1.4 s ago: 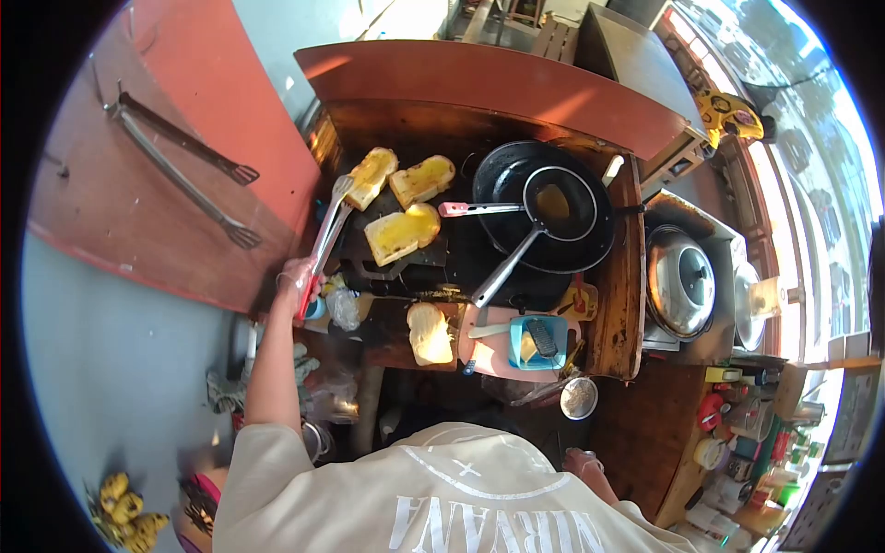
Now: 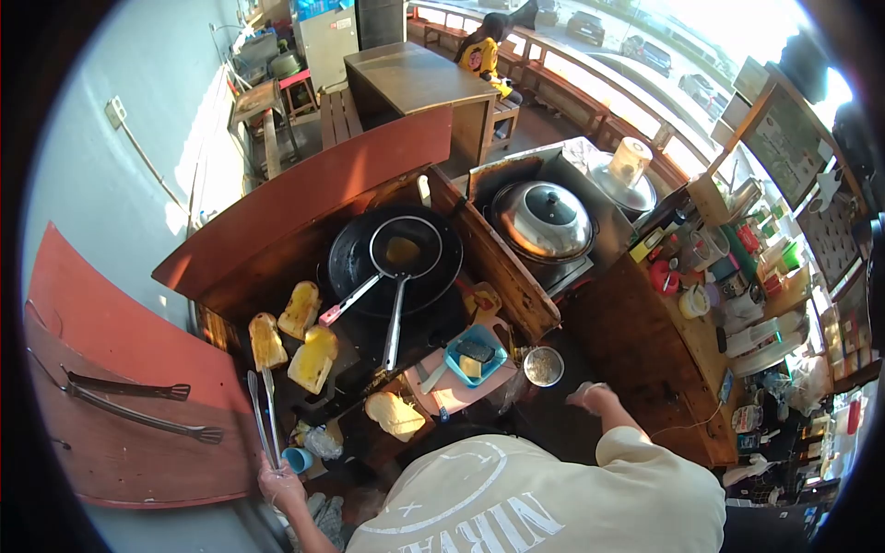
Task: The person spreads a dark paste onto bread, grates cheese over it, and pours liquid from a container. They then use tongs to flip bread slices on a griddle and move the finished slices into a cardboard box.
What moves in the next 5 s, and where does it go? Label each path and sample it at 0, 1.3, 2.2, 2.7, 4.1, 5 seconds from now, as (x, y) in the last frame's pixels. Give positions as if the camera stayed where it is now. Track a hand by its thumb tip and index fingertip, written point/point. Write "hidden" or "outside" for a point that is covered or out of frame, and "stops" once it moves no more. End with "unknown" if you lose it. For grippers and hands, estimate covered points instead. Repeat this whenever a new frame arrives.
red-handled metal tongs: (265, 422) (278, 438) (267, 394) (284, 434) (298, 447) (293, 463)
left hand: (285, 464)/(262, 452) (280, 450)/(289, 459) (264, 398)/(272, 405) (280, 450)/(290, 463) (291, 459)/(303, 473) (288, 476)/(300, 490)
right hand: (571, 398)/(581, 396) (519, 291)/(526, 290) stops

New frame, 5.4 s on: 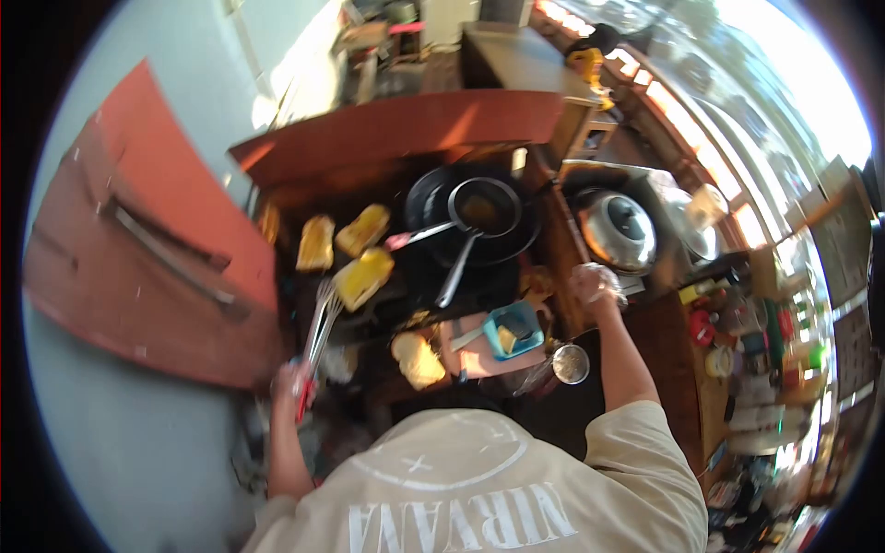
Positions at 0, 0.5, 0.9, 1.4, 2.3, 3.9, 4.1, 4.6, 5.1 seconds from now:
red-handled metal tongs: (317, 346) (306, 304) (313, 276) (328, 239) (303, 309) (399, 288) (448, 286) (388, 323) (323, 313)
buttered toast slice: (364, 229) (364, 229) (364, 229) (352, 211) (357, 223) stops
brown cardboard food box: (765, 270) (765, 270) (765, 270) (765, 270) (765, 270) (699, 336) (701, 335) (697, 334) (681, 334)
left hand: (306, 361)/(310, 375) (296, 330)/(299, 345) (304, 281)/(298, 305) (320, 262)/(317, 259) (300, 344)/(282, 323) (416, 361)/(397, 346) (465, 351)/(447, 345) (407, 364)/(392, 359) (348, 344)/(322, 337)
right hand: (571, 278)/(579, 280) (571, 277)/(579, 278) (572, 279)/(580, 280) (571, 279)/(581, 279) (575, 278)/(582, 280) (704, 365)/(698, 353) (708, 361)/(699, 358) (704, 353)/(695, 352) (684, 353)/(678, 357)

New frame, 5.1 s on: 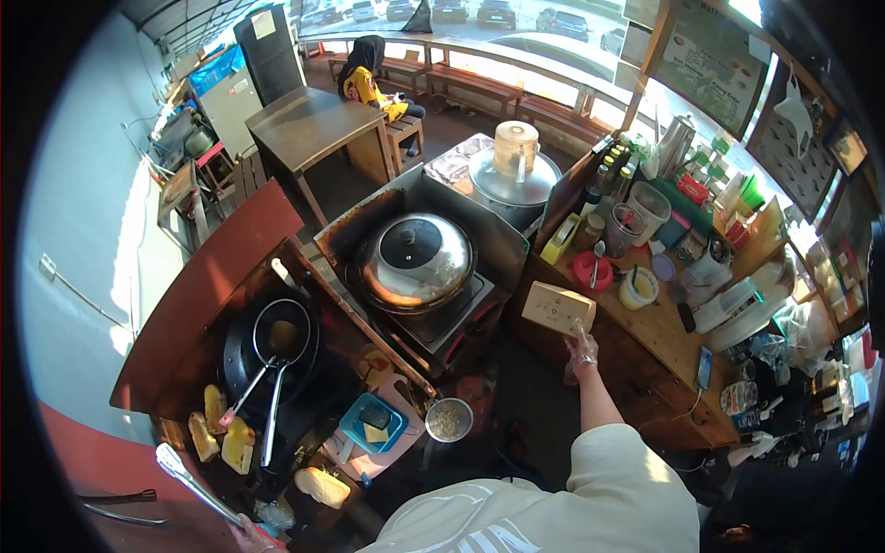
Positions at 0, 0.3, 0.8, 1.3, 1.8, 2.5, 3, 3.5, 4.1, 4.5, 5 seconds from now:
red-handled metal tongs: (214, 500) (196, 486) (186, 460) (228, 444) (261, 446) (261, 471) (266, 468) (257, 473) (275, 537) (239, 519) (230, 473)
brown cardboard food box: (559, 308) (570, 356) (696, 258) (668, 194) (670, 199) (664, 201) (664, 208) (667, 214) (667, 214) hidden hidden
left hand: (241, 515)/(229, 515) (217, 494)/(214, 494) (223, 475)/(219, 474) (293, 474)/(294, 475) (307, 460)/(286, 465) (301, 481)/(290, 482) (309, 481)/(292, 481) (304, 486)/(285, 482) (289, 549)/(299, 549) (239, 534)/(250, 538) (228, 488)/(237, 494)
right hand: (576, 324)/(576, 327) (595, 373)/(600, 368) (690, 273)/(708, 276) (662, 214)/(669, 202) (658, 217)/(674, 200) (667, 212)/(671, 208) (667, 224)/(669, 219) (665, 230)/(664, 231) (460, 348)/(453, 348) (376, 365)/(375, 360) (373, 365)/(367, 361)

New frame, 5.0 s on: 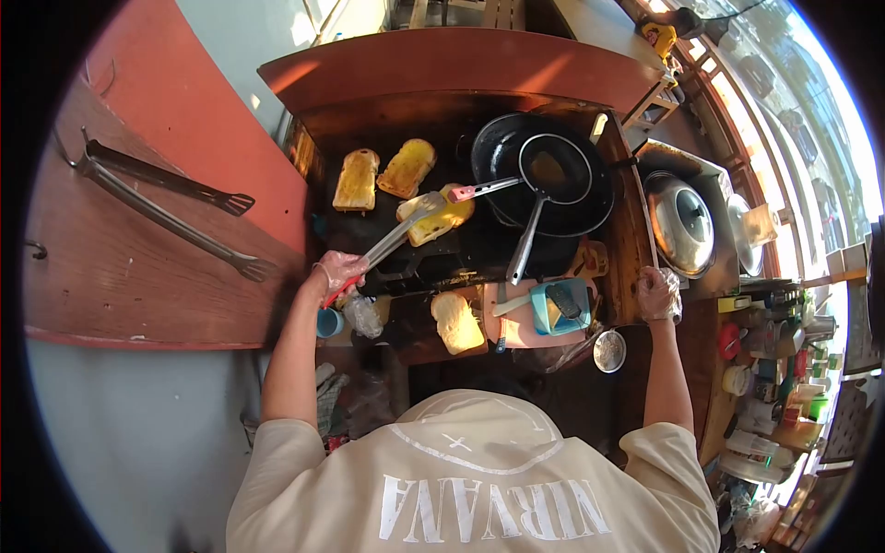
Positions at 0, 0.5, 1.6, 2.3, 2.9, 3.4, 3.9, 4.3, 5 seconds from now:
red-handled metal tongs: (384, 246) (360, 238) (347, 243) (359, 332) (397, 314) (172, 374) (214, 309) stops
large buttered sandwich: (436, 214) (414, 215) (409, 222) stops
left hand: (367, 262)/(366, 274) (330, 261)/(342, 238) (341, 252)/(346, 266) (351, 366)/(356, 377) (327, 308)/(328, 283) (90, 269)/(95, 242) (175, 340)/(181, 282) (587, 305)/(590, 298) (596, 256)/(597, 251)

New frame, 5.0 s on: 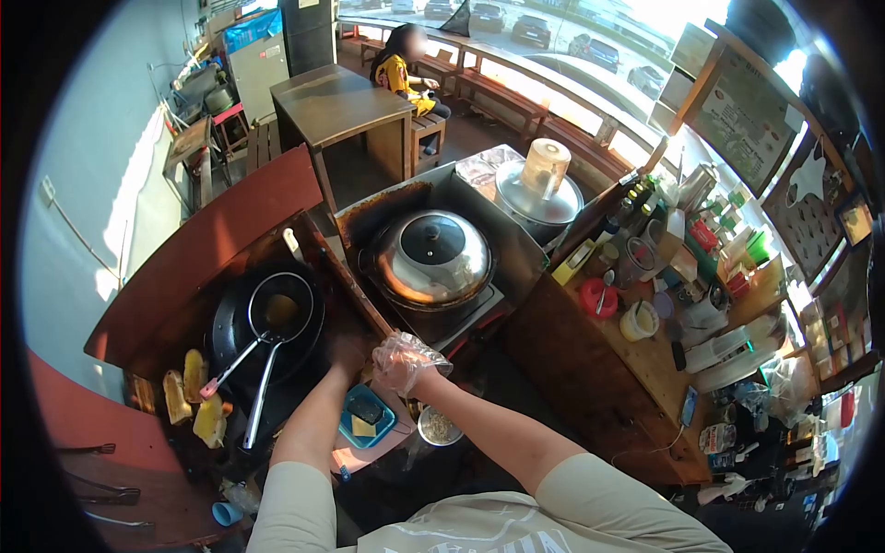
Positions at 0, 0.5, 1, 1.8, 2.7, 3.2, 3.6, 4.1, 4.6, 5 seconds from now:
left hand: (364, 352)/(366, 346) (369, 360)/(367, 347) (365, 356)/(363, 351) (364, 363)/(361, 357) (366, 364)/(357, 353) (370, 369)/(365, 362) (357, 367)/(353, 363) (352, 368)/(348, 364) (356, 373)/(348, 367) (349, 376)/(352, 370)
right hand: (375, 372)/(383, 366) (376, 367)/(381, 362) (561, 511)/(566, 512) (549, 525)/(550, 524) (553, 500)/(548, 497) (553, 510)/(551, 510) (557, 507)/(557, 507) (568, 511)/(569, 506) stops

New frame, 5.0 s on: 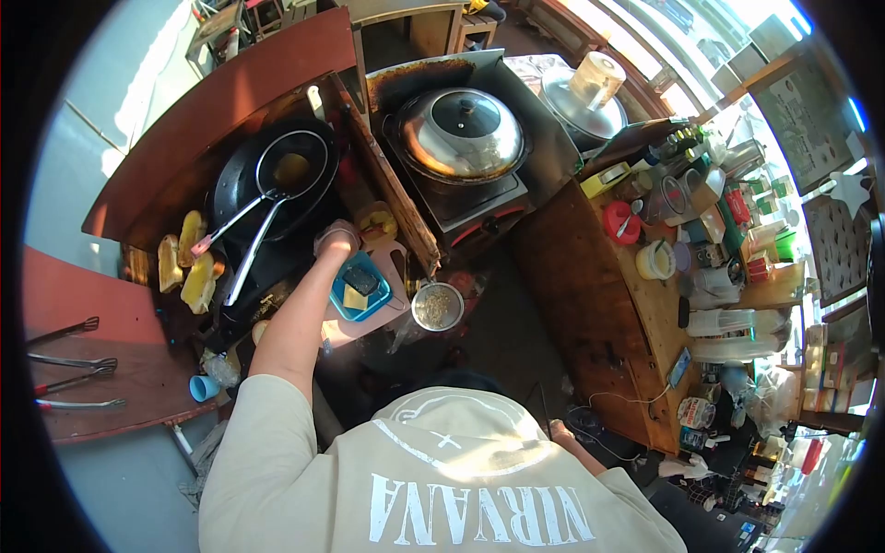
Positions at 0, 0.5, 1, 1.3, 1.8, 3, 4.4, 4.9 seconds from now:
red basting brush: hidden hidden (353, 236) (353, 237) (356, 234) (311, 305) (255, 355) (260, 360)
left hand: (351, 241)/(355, 236) (357, 242)/(350, 237) (340, 243)/(342, 236) (336, 255)/(341, 247) (341, 252)/(346, 246) (304, 339)/(304, 330) (254, 381)/(254, 369) (255, 381)/(256, 368)
right hand: (542, 435)/(547, 429) (547, 434)/(554, 427) (555, 429)/(553, 422) (557, 412)/(554, 404) (555, 399)/(551, 397) (549, 365)/(549, 360) (534, 356)/(533, 354) (476, 404)/(473, 403)

